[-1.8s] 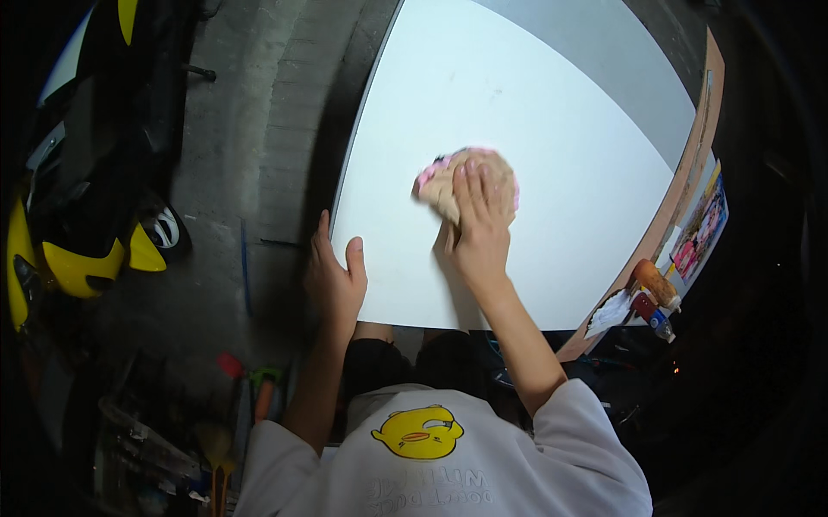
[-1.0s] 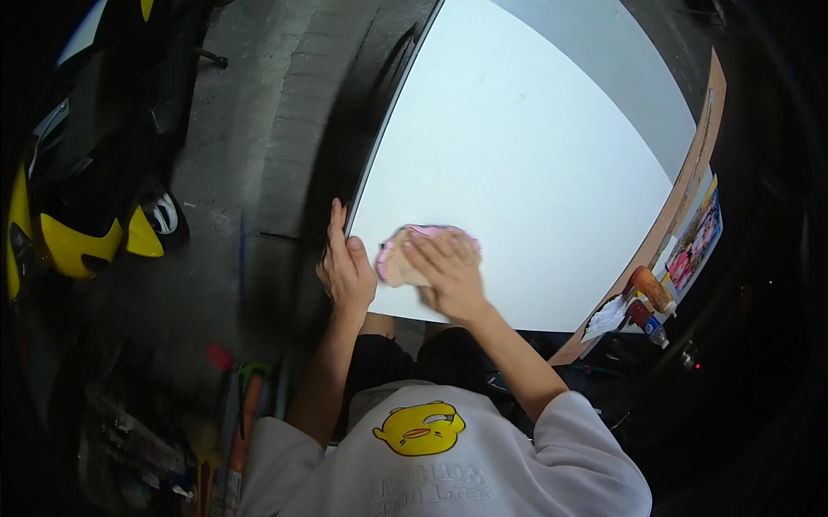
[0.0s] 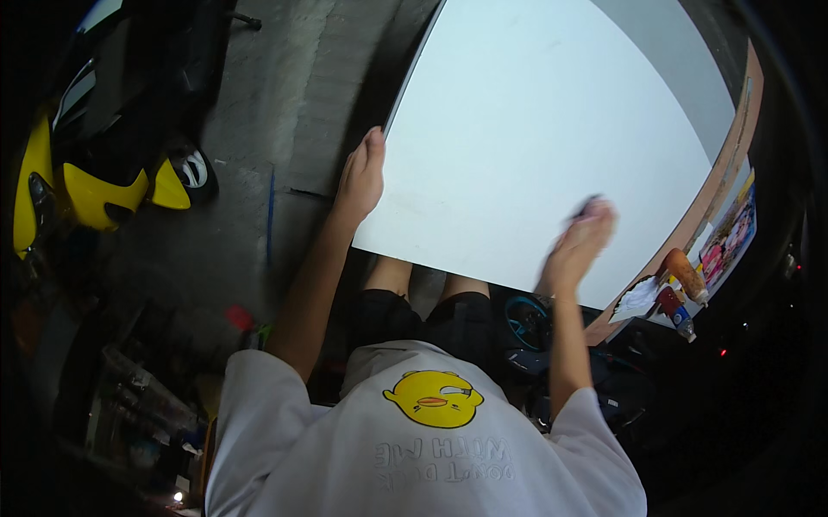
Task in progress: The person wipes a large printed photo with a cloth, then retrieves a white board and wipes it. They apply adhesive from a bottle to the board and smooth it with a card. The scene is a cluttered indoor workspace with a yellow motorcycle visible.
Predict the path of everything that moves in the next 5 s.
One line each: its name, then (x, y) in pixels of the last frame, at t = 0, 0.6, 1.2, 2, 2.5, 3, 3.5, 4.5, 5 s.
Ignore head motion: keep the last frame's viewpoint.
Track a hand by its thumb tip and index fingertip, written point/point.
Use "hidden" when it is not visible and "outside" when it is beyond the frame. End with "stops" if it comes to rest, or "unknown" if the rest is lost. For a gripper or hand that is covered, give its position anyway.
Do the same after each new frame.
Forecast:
beige cloth with pink trim: (586, 220) (422, 239) (480, 264) (418, 247) (454, 228) (517, 121) (562, 52) (478, 150) (528, 124)
left hand: (367, 131)/(385, 127) (383, 124)/(392, 126) (386, 125)/(388, 132) (387, 124)/(387, 135) (375, 134)/(381, 132) stops
right hand: (552, 221)/(561, 196) (433, 273)/(411, 240) (477, 285)/(456, 257) (429, 268)/(401, 245) (467, 223)/(451, 200) (507, 118)/(482, 98) (537, 72)/(525, 43) (472, 147)/(464, 113) (519, 123)/(520, 93)

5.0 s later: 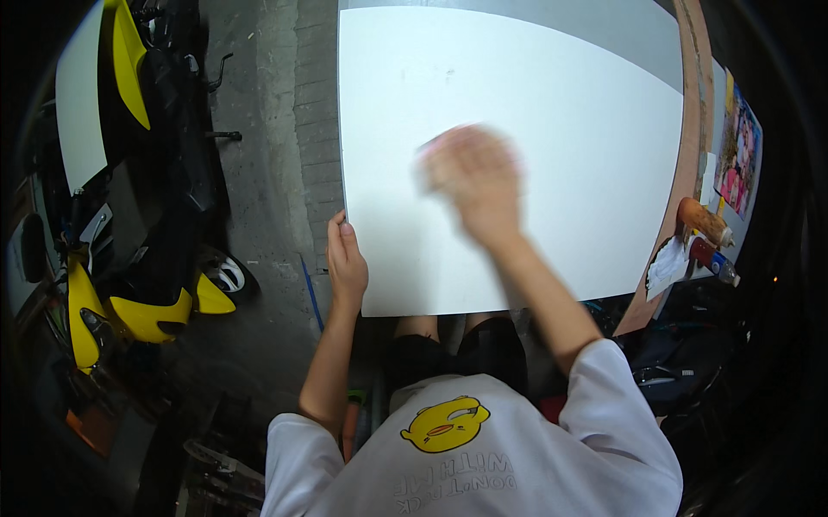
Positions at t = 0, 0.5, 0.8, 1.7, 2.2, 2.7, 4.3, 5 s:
beige cloth with pink trim: (468, 160) (459, 183) (451, 179) (550, 239) (644, 188) (653, 182) (720, 270) (720, 270)
brown tape roll: hidden hidden hidden hidden hidden hidden (704, 252) (703, 370)
left hand: (346, 222)/(350, 209) (344, 222)/(347, 212) (346, 222)/(346, 210) (465, 129)/(453, 75) (466, 111)/(443, 57) (481, 154)/(455, 100) (558, 317)/(539, 330) (728, 348)/(714, 343)
right hand: (461, 162)/(448, 135) (442, 191)/(429, 163) (447, 179)/(435, 147) (533, 253)/(554, 218) (640, 193)/(656, 175) (646, 190)/(664, 171) (692, 264)/(700, 259) (688, 390)/(701, 371)

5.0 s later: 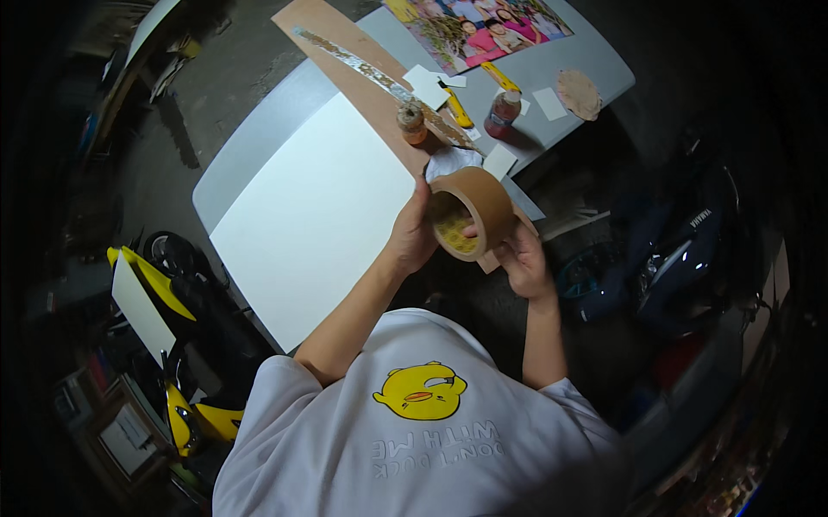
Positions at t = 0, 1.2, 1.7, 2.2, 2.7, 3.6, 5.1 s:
brown tape roll: (471, 213) (337, 371) (325, 417) (322, 399) (319, 350) (292, 364) (268, 349)
left hand: (412, 176)/(463, 179) (339, 394)/(339, 374) (350, 427)/(337, 419) (350, 411)/(332, 402) (344, 359)/(325, 350) (308, 369)/(292, 362) (276, 348)/(269, 334)
right hand: (488, 248)/(481, 215) (350, 373)/(346, 353) (343, 427)/(335, 425) (341, 403)/(337, 402) (322, 331)/(323, 330) (292, 350)/(292, 348) (278, 328)/(279, 328)

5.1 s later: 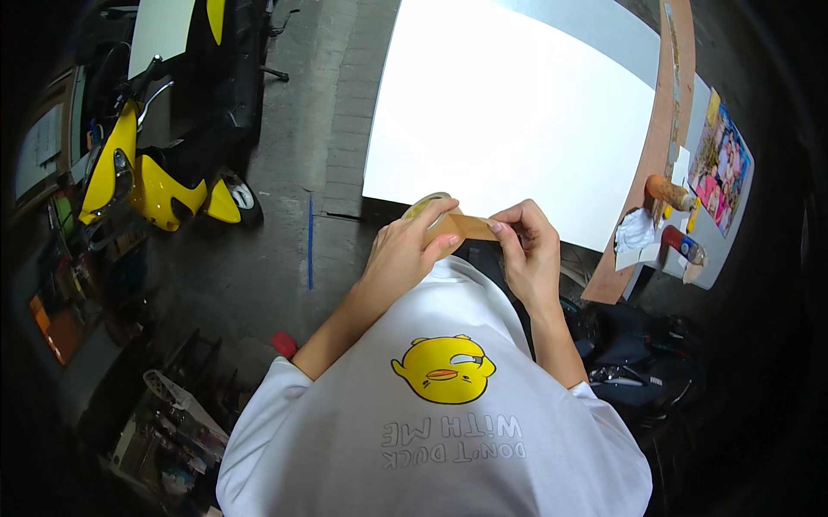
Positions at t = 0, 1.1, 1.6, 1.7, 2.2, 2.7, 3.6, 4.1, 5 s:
brown tape roll: (433, 221) (337, 77) (423, 120) (423, 121) (426, 126) (424, 125) (430, 142) (627, 273) (679, 255)
piece of brown tape: (476, 229) (468, 44) (441, 32) (444, 33) (448, 30) (447, 29) (454, 35) stops
left hand: (454, 235)/(452, 205) (380, 99)/(381, 66) (443, 166)/(452, 130) (442, 167)/(452, 132) (437, 171)/(449, 138) (437, 168)/(450, 135) (406, 138)/(409, 144) (597, 265)/(593, 261) (484, 177)/(489, 147)
right hand: (496, 225)/(497, 226) (480, 50)/(472, 30) (448, 33)/(446, 11) (457, 32)/(465, 8) (447, 58)/(464, 40) (439, 50)/(449, 31) (498, 179)/(498, 181) (602, 282)/(607, 286) (550, 302)/(548, 299)

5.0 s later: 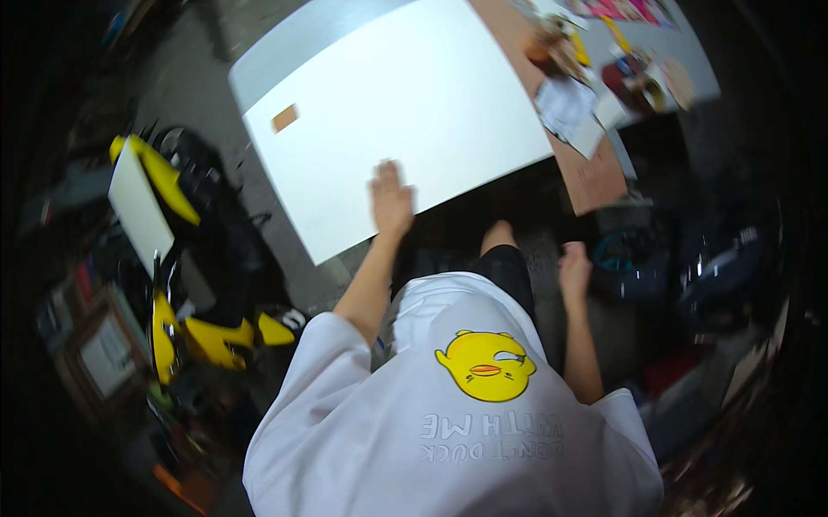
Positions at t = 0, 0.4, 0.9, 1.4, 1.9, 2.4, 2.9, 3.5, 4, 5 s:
glossy white sheet: hidden (514, 453) (514, 453) (504, 424) (519, 455) (573, 432) (503, 334) (458, 239) (411, 203) (403, 156)
left hand: (407, 187)/(390, 163) (308, 241)/(300, 237) (487, 276)/(476, 265) (562, 435)/(565, 428) (554, 438)/(553, 433) (572, 389)/(567, 390) (359, 290)/(358, 292) (287, 264)/(289, 274) (249, 259)/(251, 271) (276, 207)/(279, 214)
right hand: (567, 249)/(566, 248) (494, 351)/(489, 351) (472, 430)/(468, 428) (444, 455)/(439, 454) (454, 466)/(452, 464) (564, 481)/(561, 478) (626, 388)/(624, 380) (608, 180)/(605, 171) (537, 97)/(537, 98) (518, 83)/(520, 85)

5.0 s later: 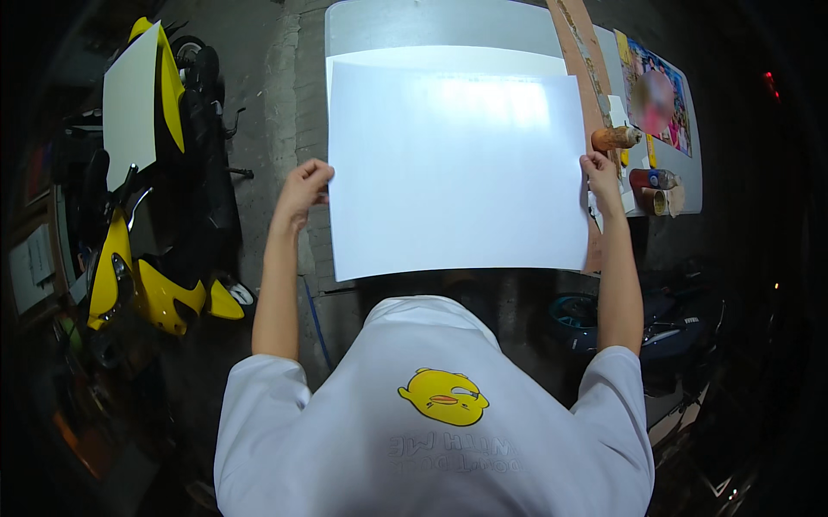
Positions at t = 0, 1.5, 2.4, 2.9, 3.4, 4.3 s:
glossy white sheet: (455, 172) (450, 145) (447, 170) (437, 165) (451, 183) (451, 183)
bottle of orange adhesive: (615, 138) (615, 138) (615, 138) (615, 141) (594, 218) (581, 258)
left hand: (333, 168)/(332, 177) (385, 180)/(375, 176) (365, 183)/(362, 184) (361, 245)/(357, 246) (384, 261)/(384, 259) (487, 257)/(495, 260)
right hand: (580, 157)/(578, 159) (441, 252)/(438, 268) (567, 192)/(566, 193) (598, 141)/(613, 139) (597, 236)/(599, 219) (593, 278)/(593, 257)

